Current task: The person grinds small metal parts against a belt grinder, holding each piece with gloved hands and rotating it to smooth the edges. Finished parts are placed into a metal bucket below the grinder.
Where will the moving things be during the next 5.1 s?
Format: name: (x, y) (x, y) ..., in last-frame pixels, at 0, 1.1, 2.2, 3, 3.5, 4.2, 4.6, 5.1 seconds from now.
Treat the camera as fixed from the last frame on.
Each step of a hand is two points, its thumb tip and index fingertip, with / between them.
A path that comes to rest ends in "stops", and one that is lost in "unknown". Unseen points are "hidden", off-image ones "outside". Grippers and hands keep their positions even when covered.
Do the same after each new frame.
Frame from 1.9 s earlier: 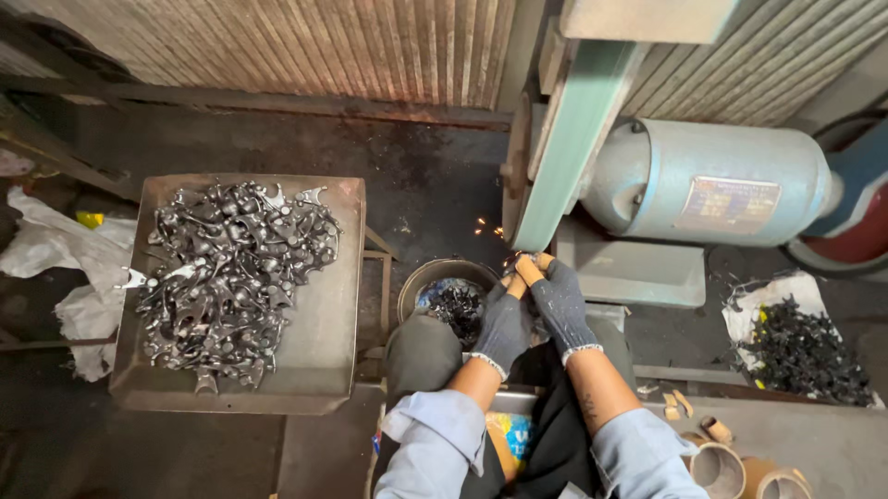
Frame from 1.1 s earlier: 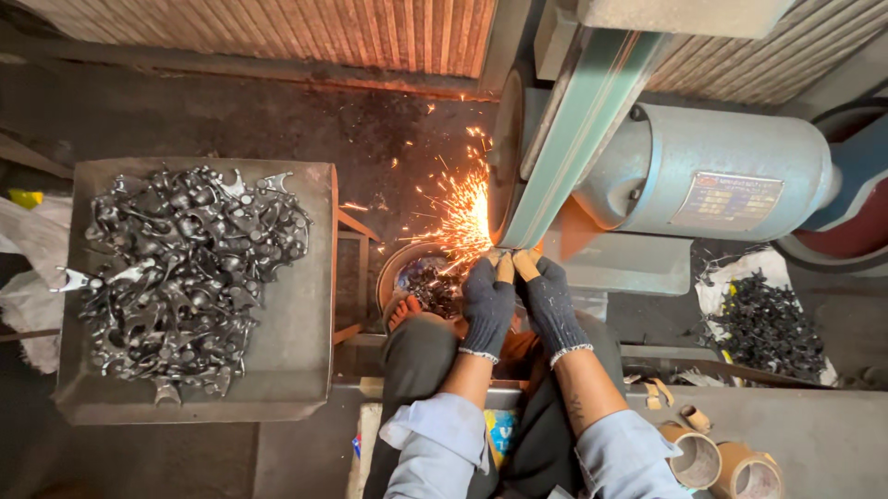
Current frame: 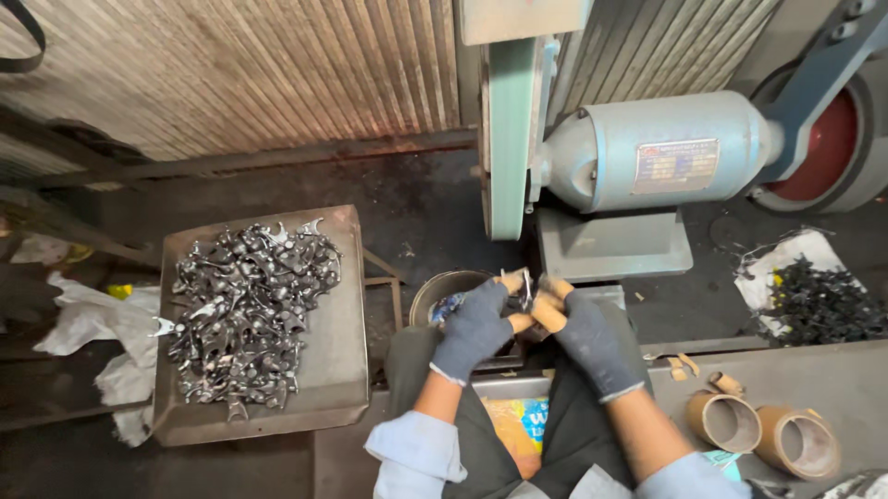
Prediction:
small forked metal part: (526, 287) (529, 310) (507, 260) (530, 245) hidden hidden hidden hidden
small forked metal part: hidden hidden hidden hidden (327, 254) (493, 318) (492, 259) (518, 260)
left hand: (529, 315)/(525, 278) (540, 336)/(531, 297) (519, 290)/(519, 280) (540, 249)/(547, 258) (330, 266)/(331, 265) (504, 325)/(497, 323) (500, 266)/(493, 270) (519, 269)/(518, 266)
right hand: (531, 303)/(530, 282) (538, 320)/(519, 316) (508, 272)/(500, 268) (555, 228)/(546, 232) (482, 341)/(484, 321) (512, 304)/(496, 330) (489, 267)/(488, 268) (530, 259)/(519, 264)

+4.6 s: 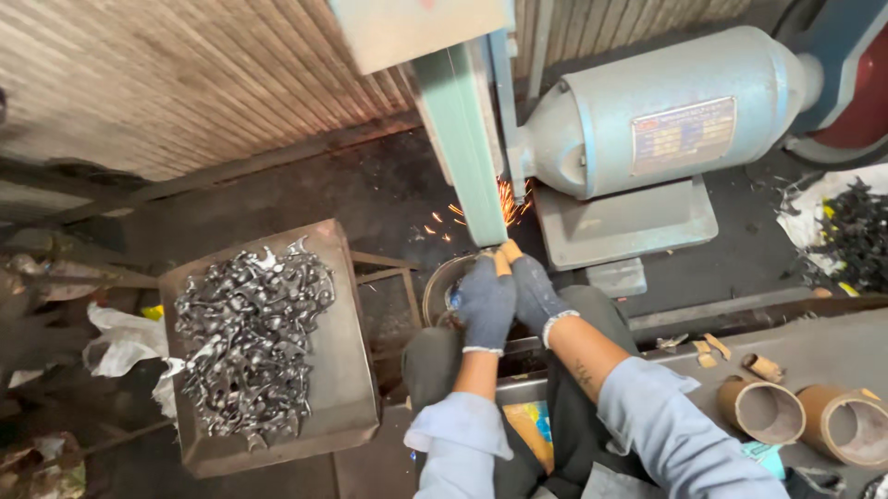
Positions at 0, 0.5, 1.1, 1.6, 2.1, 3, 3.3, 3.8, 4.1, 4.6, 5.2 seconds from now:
small forked metal part: (491, 249) (519, 247) (523, 263) (499, 245) (510, 243) (504, 245) (513, 246) (533, 241) (518, 272) (511, 256) (518, 294)
left hand: (499, 257)/(494, 260) (521, 257)/(521, 252) (532, 279)/(510, 256) (500, 261)/(494, 256) (514, 266)/(501, 272) (499, 257)/(496, 251) (508, 249)/(509, 246) (534, 247)/(526, 246) (519, 299)/(514, 269) (503, 251)/(523, 252) (525, 323)/(505, 281)
right hand: (488, 259)/(489, 258) (531, 247)/(521, 251) (533, 265)/(542, 227) (496, 248)/(500, 259) (520, 236)/(504, 242) (513, 247)/(506, 257) (522, 245)/(516, 255) (544, 239)/(537, 252) (516, 288)/(517, 279) (510, 283)/(505, 258) (517, 316)/(514, 290)

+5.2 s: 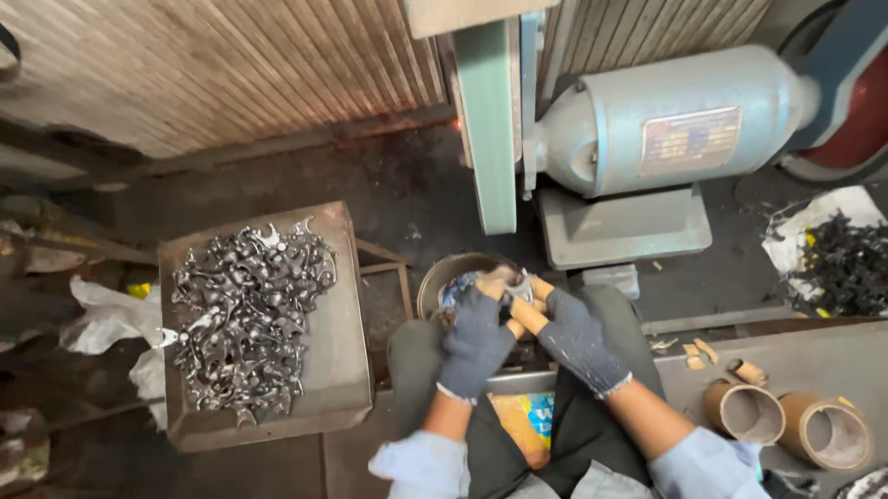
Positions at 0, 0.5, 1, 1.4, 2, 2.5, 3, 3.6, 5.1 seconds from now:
small forked metal part: (519, 287) (519, 254) (511, 258) (513, 253) (535, 242) (512, 261) hidden hidden hidden
small forked metal part: hidden hidden hidden hidden hidden hidden (364, 223) (495, 244) (521, 248)
left hand: (524, 315)/(509, 273) (527, 270)/(534, 264) (512, 266)/(525, 259) (529, 285)/(516, 257) (534, 264)/(541, 273) (469, 257)/(455, 236) (381, 245)/(370, 240) (504, 251)/(499, 257) (516, 273)/(518, 257)
right hand: (516, 309)/(514, 284) (516, 291)/(508, 258) (501, 283)/(505, 262) (510, 265)/(502, 264) (549, 245)/(538, 245) (548, 236)/(546, 228) (468, 323)/(467, 301) (507, 246)/(490, 252) (521, 255)/(530, 238)

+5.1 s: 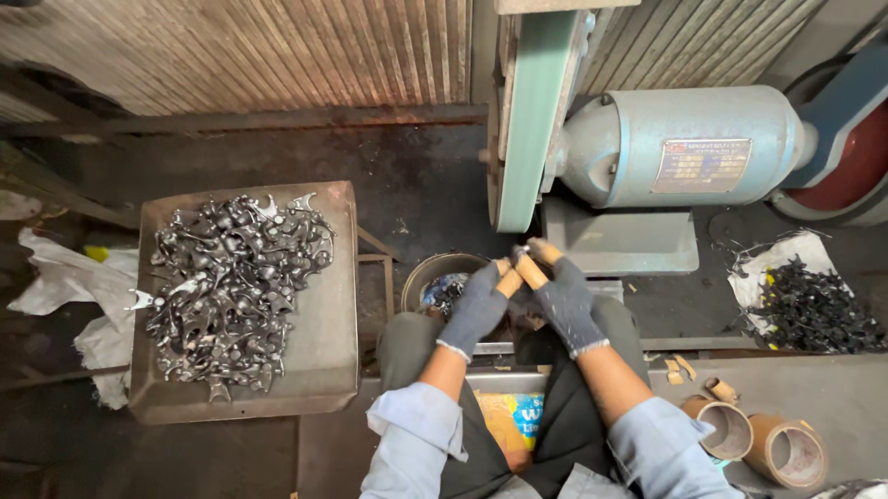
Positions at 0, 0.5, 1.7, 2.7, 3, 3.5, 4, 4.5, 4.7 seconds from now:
small forked metal part: (520, 252) (516, 245) (499, 245) (531, 243) (527, 249) (521, 259) (524, 282) (528, 301) (515, 250)
left hand: (513, 276)/(515, 262) (518, 271)/(519, 259) (500, 253)/(501, 246) (532, 251)/(526, 251) (522, 266)/(516, 254) (523, 272)/(530, 260) (527, 302)/(525, 268) (530, 329)/(526, 291) (518, 253)/(528, 251)
right hand: (521, 259)/(530, 244) (520, 246)/(526, 248) (510, 245)/(503, 256) (541, 243)/(532, 255) (532, 263)/(523, 252) (518, 285)/(506, 254) (511, 298)/(514, 266) (532, 318)/(518, 297) (509, 278)/(505, 257)

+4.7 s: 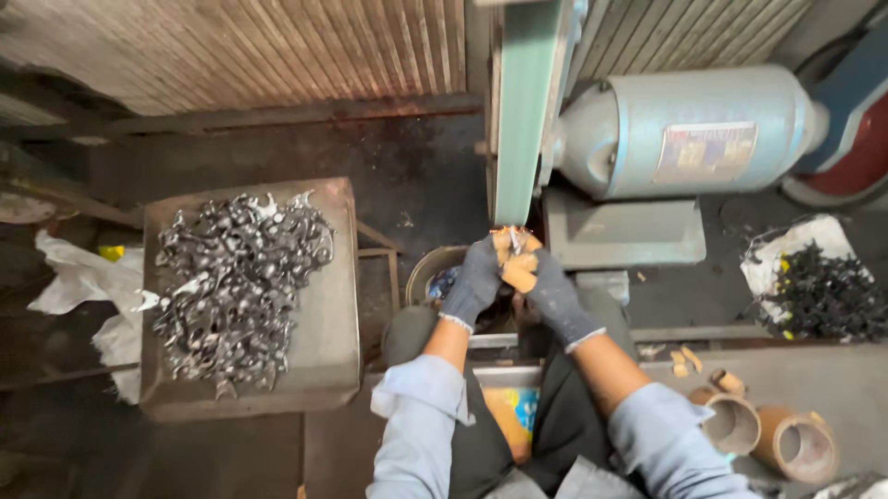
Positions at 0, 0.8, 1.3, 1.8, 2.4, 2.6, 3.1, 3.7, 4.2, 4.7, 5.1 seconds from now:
small forked metal part: (515, 243) (511, 250) (535, 238) (544, 230) hidden hidden hidden hidden hidden hidden hidden
small forked metal part: hidden hidden hidden hidden (380, 218) (491, 281) (497, 238) (524, 239) (539, 243) (504, 235) (515, 239)
left hand: (518, 245)/(529, 243) (529, 286)/(523, 257) (527, 266)/(531, 275) (519, 249)/(505, 243) (376, 235)/(372, 224) (493, 307)/(483, 273) (504, 241)/(496, 246) (521, 249)/(521, 248) (539, 265)/(527, 244) (503, 251)/(497, 249) (520, 263)/(510, 261)
right hand: (509, 271)/(505, 250) (510, 259)/(504, 250) (542, 249)/(531, 249) (557, 229)/(557, 218) (465, 328)/(460, 307) (493, 279)/(481, 281) (505, 229)/(485, 235) (534, 240)/(524, 241) (547, 242)/(552, 216) (504, 235)/(500, 242) (524, 236)/(513, 246)

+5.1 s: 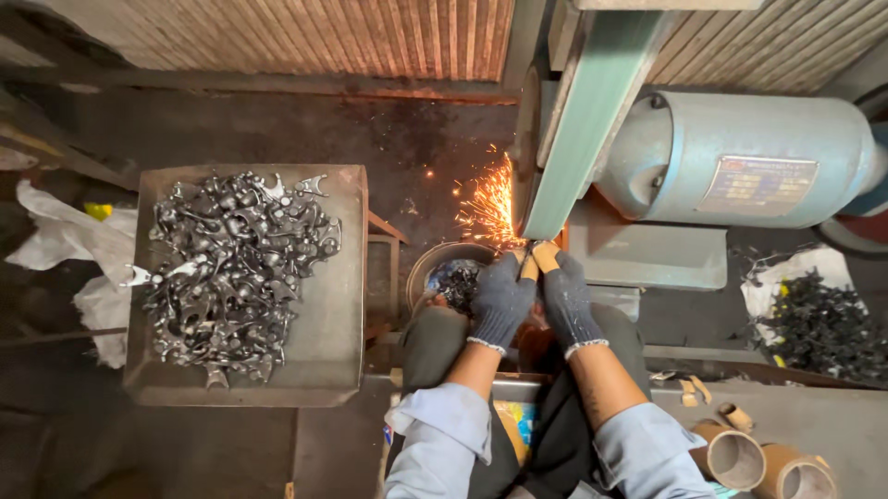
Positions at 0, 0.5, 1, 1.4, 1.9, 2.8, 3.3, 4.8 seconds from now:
small forked metal part: (530, 245) (543, 250) (523, 243) (548, 245) (542, 268) (543, 269) (550, 319) (528, 242)
left hand: (532, 271)/(521, 267) (530, 267)/(537, 272) (518, 245)/(522, 239) (542, 250)/(538, 249) (539, 286)/(539, 262) (539, 267)/(553, 257) (558, 344)/(558, 298) (532, 272)/(534, 274)
right hand: (540, 244)/(527, 252) (540, 259)/(535, 251) (530, 247)/(518, 255) (557, 248)/(546, 256) (543, 278)/(539, 268) (532, 290)/(529, 262) (562, 319)/(540, 303) (536, 248)/(531, 258)

